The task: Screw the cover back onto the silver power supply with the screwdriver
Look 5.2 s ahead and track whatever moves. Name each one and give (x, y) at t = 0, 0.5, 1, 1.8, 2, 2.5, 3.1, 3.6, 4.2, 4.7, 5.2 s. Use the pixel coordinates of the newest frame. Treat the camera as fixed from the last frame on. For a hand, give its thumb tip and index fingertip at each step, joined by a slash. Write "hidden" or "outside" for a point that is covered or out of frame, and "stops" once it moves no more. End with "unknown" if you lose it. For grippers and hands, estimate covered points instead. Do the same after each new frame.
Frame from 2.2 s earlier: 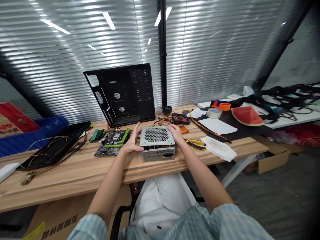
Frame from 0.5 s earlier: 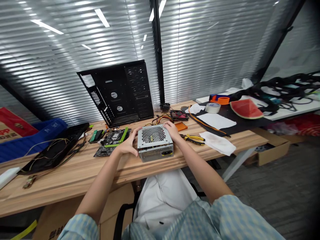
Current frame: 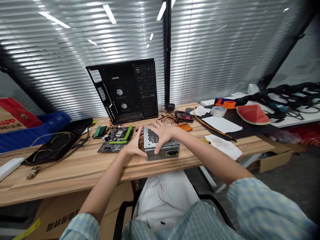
yellow-handled pliers: (205, 141) (205, 141) (205, 141) (205, 141) (205, 141) (205, 141) (205, 141) (205, 141) (193, 138) (193, 154) (187, 160)
left hand: (146, 157)/(142, 124) (149, 158)/(141, 124) (150, 158)/(142, 125) (148, 156)/(143, 125) (148, 155)/(143, 125) (147, 153)/(149, 128) (147, 151)/(151, 129) (147, 148)/(146, 125) (169, 141)/(155, 123) stops
right hand: (156, 155)/(145, 126) (157, 154)/(143, 129) (159, 154)/(144, 131) (180, 147)/(174, 116) (180, 157)/(174, 123) (173, 154)/(168, 127) (174, 147)/(167, 129) (173, 143)/(168, 126) (188, 140)/(195, 136) (189, 158)/(195, 151) (183, 166)/(189, 159)

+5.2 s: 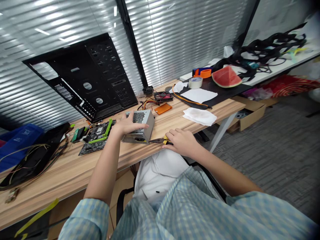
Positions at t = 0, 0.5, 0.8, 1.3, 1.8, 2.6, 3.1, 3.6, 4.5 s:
yellow-handled pliers: (165, 140) (166, 140) (167, 140) (165, 140) (165, 141) (168, 140) (167, 122) (168, 116) (178, 118)
right hand: (163, 147)/(169, 139) (163, 146)/(170, 139) (163, 146)/(171, 139) (163, 147)/(170, 139) (163, 147)/(170, 139) (165, 144)/(172, 138) (164, 124)/(171, 121) (166, 118)/(172, 113) (153, 118)/(149, 111)

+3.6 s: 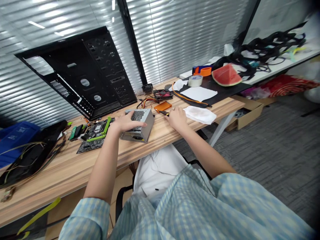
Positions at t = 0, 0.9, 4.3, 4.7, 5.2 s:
yellow-handled pliers: (167, 114) (177, 117) stops
left hand: (145, 124)/(134, 110) (146, 123)/(132, 108) (122, 118)/(123, 114) (130, 140)/(129, 123) (129, 137)/(129, 124)
right hand: (165, 116)/(171, 112) (152, 117)/(148, 109) (149, 115)/(145, 105) (150, 131)/(146, 116) (150, 121)/(148, 118)

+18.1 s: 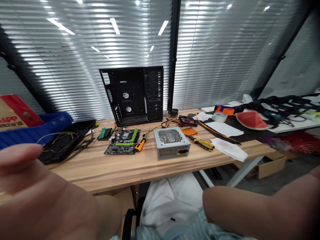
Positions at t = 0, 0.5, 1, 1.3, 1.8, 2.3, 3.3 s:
silver power supply with perforated cover: (171, 142) (171, 142) (171, 142) (171, 142) (170, 142) (167, 135) (170, 135)
orange-handled screwdriver: (142, 143) (142, 143) (142, 143) (146, 136) (146, 134) (143, 127) (148, 130)

